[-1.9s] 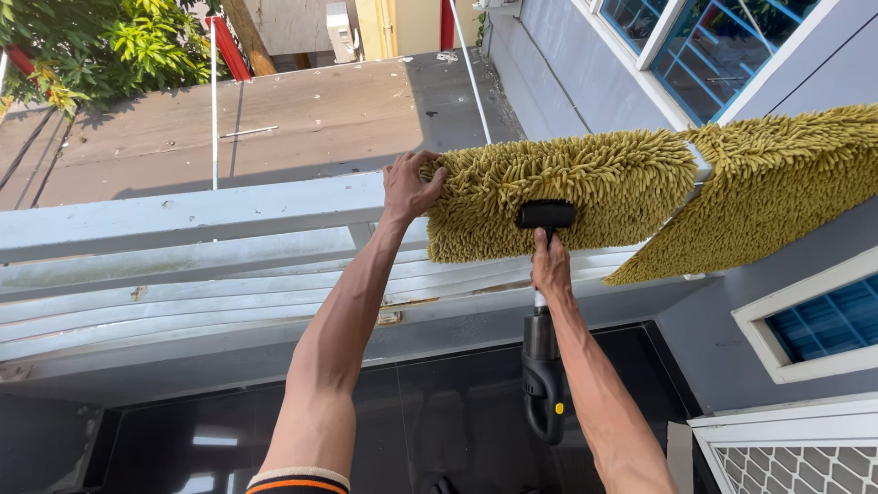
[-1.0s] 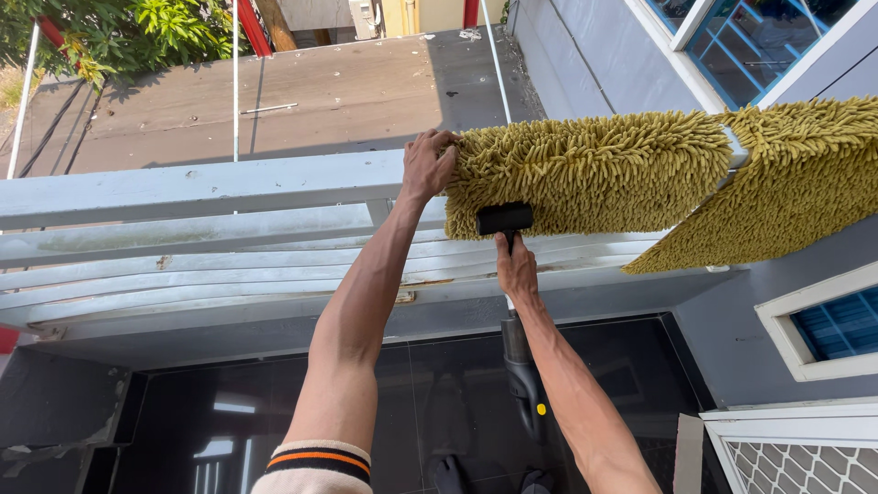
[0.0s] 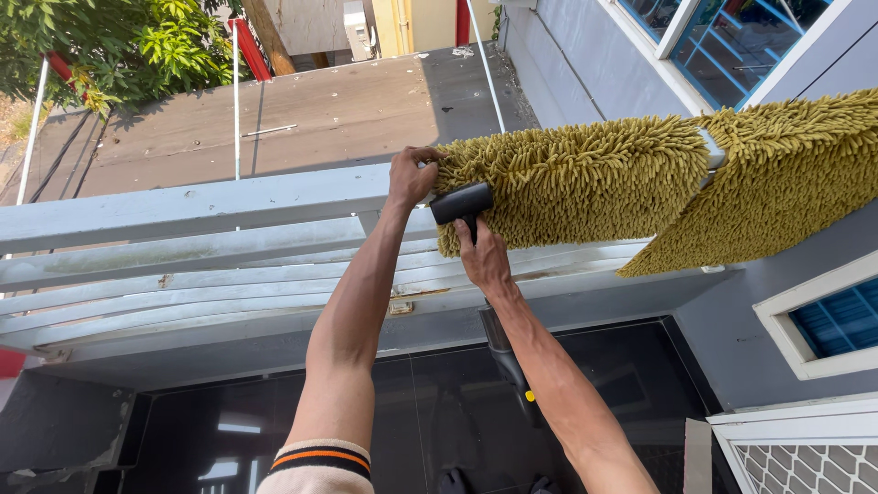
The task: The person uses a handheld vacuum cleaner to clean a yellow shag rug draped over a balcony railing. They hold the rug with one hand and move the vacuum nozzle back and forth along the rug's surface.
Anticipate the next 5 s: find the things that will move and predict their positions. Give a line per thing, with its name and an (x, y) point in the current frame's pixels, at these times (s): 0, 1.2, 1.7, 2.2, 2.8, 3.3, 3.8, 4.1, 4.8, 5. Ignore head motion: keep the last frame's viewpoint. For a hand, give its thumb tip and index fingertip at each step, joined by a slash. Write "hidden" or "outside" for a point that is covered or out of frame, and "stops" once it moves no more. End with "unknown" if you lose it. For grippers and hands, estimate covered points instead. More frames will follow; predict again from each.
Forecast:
black handheld vacuum cleaner: (491, 320) (590, 299) (660, 259) (661, 265) (662, 289) (670, 275) (640, 297) (644, 290) (613, 314) (611, 318)
yellow shag rug: (567, 180) (562, 183) (546, 193) (548, 193) (549, 196) (533, 185) (542, 190) (541, 182) stops
left hand: (429, 167)/(441, 153) (441, 155)/(437, 148) (430, 164)/(420, 159) (411, 161)/(410, 158) (420, 183)/(424, 179) (476, 160)/(457, 149) (488, 153)/(470, 146) (483, 152)/(467, 144) (481, 156)/(468, 146) (471, 150)/(469, 142)
right hand: (459, 222)/(465, 222) (624, 212)/(632, 202) (688, 162)/(690, 158) (684, 171)/(686, 162) (683, 201)/(684, 196) (679, 182)/(676, 172) (640, 206)/(637, 203) (641, 210)/(638, 200) (601, 225)/(599, 229) (607, 231)/(602, 228)

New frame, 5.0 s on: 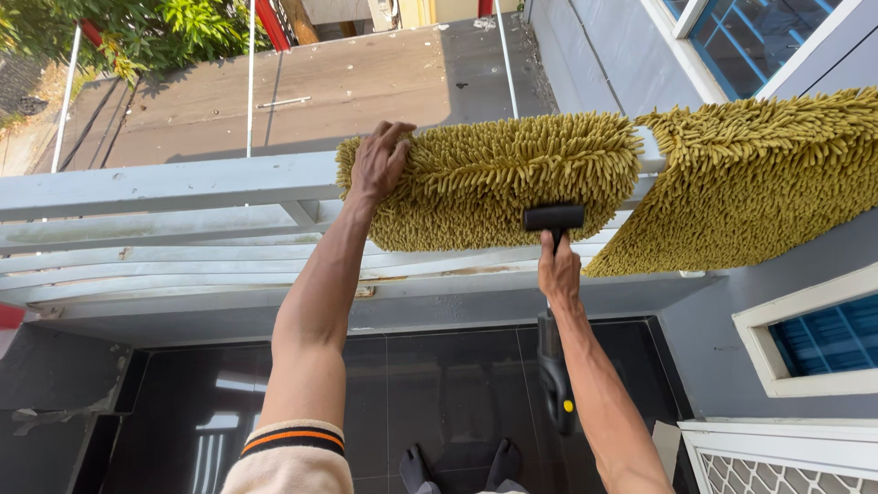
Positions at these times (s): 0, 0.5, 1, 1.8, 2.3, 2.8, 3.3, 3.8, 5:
black handheld vacuum cleaner: (547, 325) (526, 294) (510, 296) (499, 334) (487, 306) (463, 312) (453, 326) (425, 301) (416, 325)
left hand: (406, 142)/(409, 133) (402, 154)/(398, 141) (406, 152)/(403, 142) (401, 159)/(397, 139) (389, 153)/(391, 137) (386, 150)/(384, 138) (372, 141)/(380, 133) (369, 135)/(374, 131) (364, 150)/(372, 145)
right hand: (547, 235)/(552, 230) (533, 195)/(537, 189) (512, 205)/(514, 199) (486, 240)/(490, 245) (487, 203)/(489, 213) (468, 211)/(474, 210) (446, 220)/(452, 239) (410, 189)/(420, 197) (386, 225)/(401, 234)

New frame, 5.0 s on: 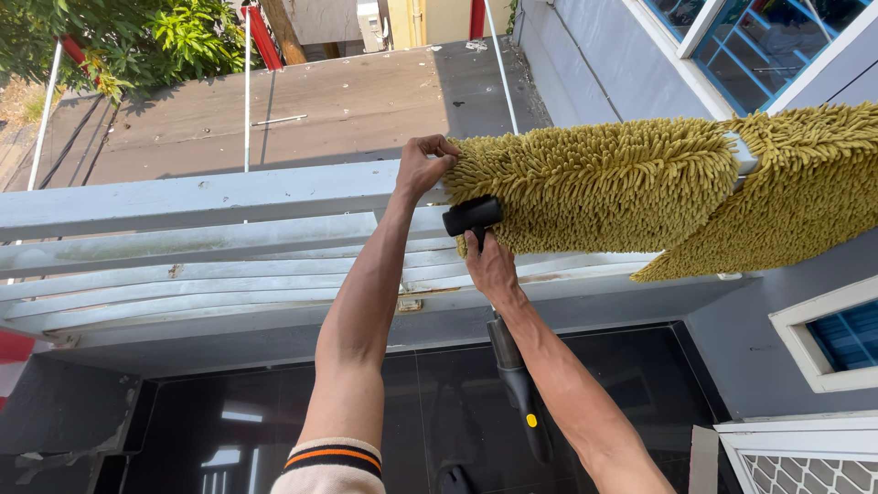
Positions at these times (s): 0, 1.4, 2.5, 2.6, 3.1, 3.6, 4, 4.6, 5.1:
black handheld vacuum cleaner: (499, 331) (672, 273) (663, 291) (662, 290) (657, 293) (614, 322) (506, 292) (494, 335) (485, 312)
yellow shag rug: (586, 185) (566, 199) (582, 198) stops
left hand: (450, 160)/(457, 155) (432, 161)/(432, 161) (458, 157)/(438, 151) (456, 158)/(438, 158) (450, 162)/(439, 167) (462, 153)/(453, 154) (441, 128)/(452, 148) (462, 157)/(458, 152) (434, 130)/(443, 131)
right hand: (467, 234)/(476, 242) (724, 180)/(710, 182) (716, 216)/(724, 207) (718, 216)/(723, 207) (704, 222)/(714, 213) (620, 254)/(619, 244) (490, 205)/(496, 193) (471, 240)/(480, 243) (459, 205)/(464, 208)

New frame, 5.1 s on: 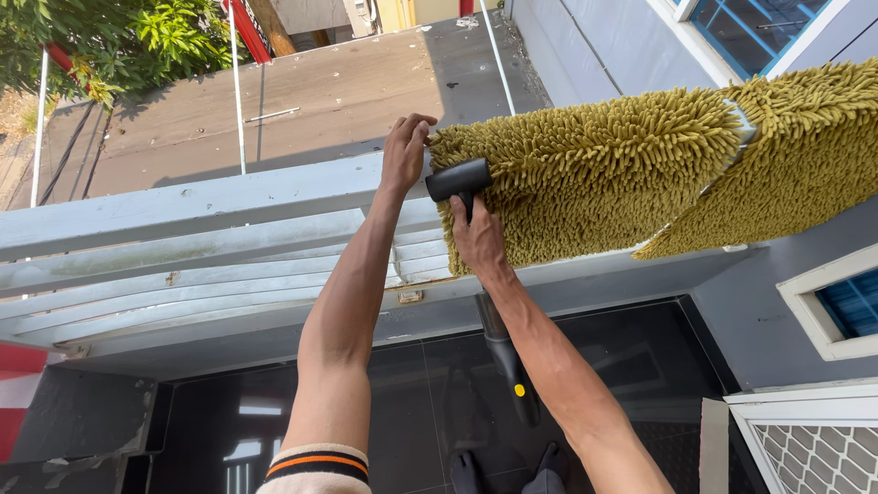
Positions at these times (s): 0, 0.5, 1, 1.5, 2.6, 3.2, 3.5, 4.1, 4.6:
black handheld vacuum cleaner: (487, 303) (501, 335) (512, 305) (521, 310) (571, 283) (584, 304) (597, 278) (604, 316) (613, 296)
yellow shag rug: (579, 177) (572, 172) (577, 174) (574, 175) (577, 179) (561, 175) (572, 183) (557, 177) (577, 181)
left hand: (422, 123)/(433, 124) (467, 151)/(444, 140) (463, 143)/(446, 136) (461, 143)/(445, 137) (461, 145)/(444, 139) (465, 131)/(458, 126) (542, 137)/(536, 123) (549, 122)/(530, 132) (589, 142)/(567, 98)
right hand: (454, 198)/(459, 200) (466, 239)/(472, 243) (494, 202)/(493, 215) (510, 219)/(506, 222) (562, 170)/(553, 191) (567, 206)/(558, 222) (583, 168)/(574, 189) (579, 221)/(571, 236) (600, 198)/(590, 213)

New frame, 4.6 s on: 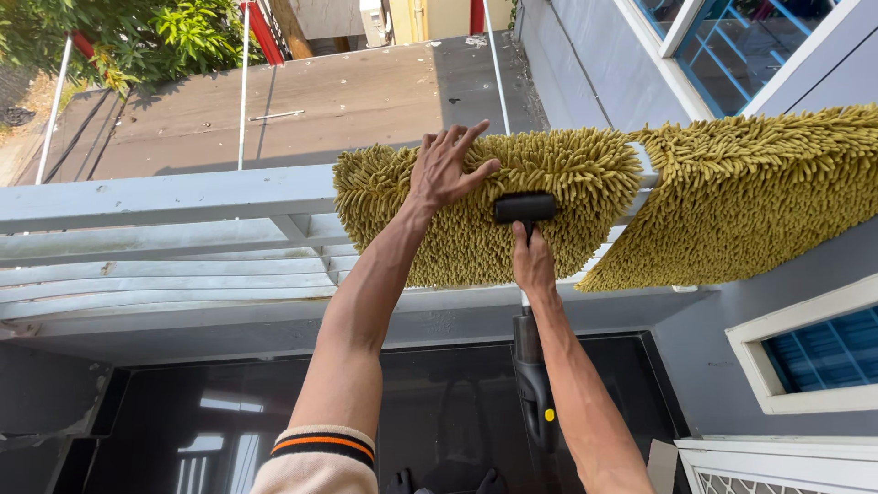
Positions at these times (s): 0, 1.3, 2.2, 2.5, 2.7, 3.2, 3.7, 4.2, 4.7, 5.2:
black handheld vacuum cleaner: (525, 325) (563, 319) (561, 329) (575, 319) (562, 329) (579, 298) (578, 338) (610, 304) (598, 336) (609, 338)
left hand: (495, 168)/(482, 122) (488, 171)/(474, 153) (490, 174)/(473, 161) (493, 173)/(476, 160) (493, 173)/(477, 161) (493, 171)/(480, 160) (484, 167)/(473, 160) (469, 161)/(461, 161) (456, 161)/(448, 160) (453, 162)/(447, 163)
right hand: (517, 224)/(515, 238) (566, 214)/(558, 223) (569, 233)/(561, 235) (583, 212)/(574, 231) (572, 230)/(563, 246) (605, 196)/(594, 216) (579, 238)/(572, 246) (615, 195)/(598, 217) (588, 236)/(580, 253) (608, 238)/(595, 253)

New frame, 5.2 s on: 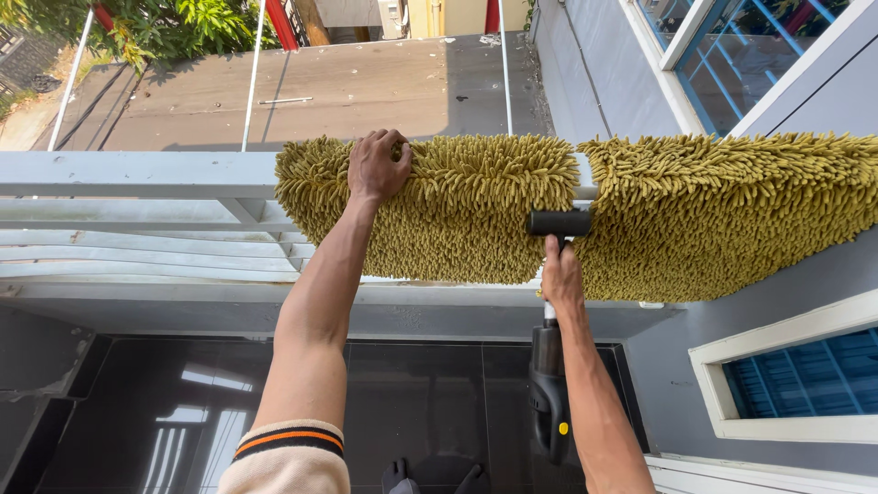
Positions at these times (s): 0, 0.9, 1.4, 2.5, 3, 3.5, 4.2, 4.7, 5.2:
black handheld vacuum cleaner: (546, 336) (540, 330) (535, 299) (521, 257) (524, 254) (516, 270) (525, 315) (532, 289) (521, 336)
yellow shag rug: (428, 207) (431, 203) (431, 205) (447, 204) (444, 202) (437, 204) (423, 222) (423, 199) (425, 206)
left hand: (405, 147)/(401, 147) (415, 147)/(411, 147) (417, 154)/(414, 144) (333, 148)/(305, 142) (321, 157)/(313, 140) (312, 156)/(309, 137) (296, 181)/(288, 180) (347, 154)/(337, 136) (350, 151)/(339, 137)
right hand: (553, 236)/(545, 251) (549, 221)/(546, 242) (550, 185)/(542, 215) (544, 148)/(566, 150) (566, 155)/(593, 152) (577, 182)/(573, 187) (556, 228)/(583, 217) (548, 183)/(560, 173) (525, 241)/(534, 236)

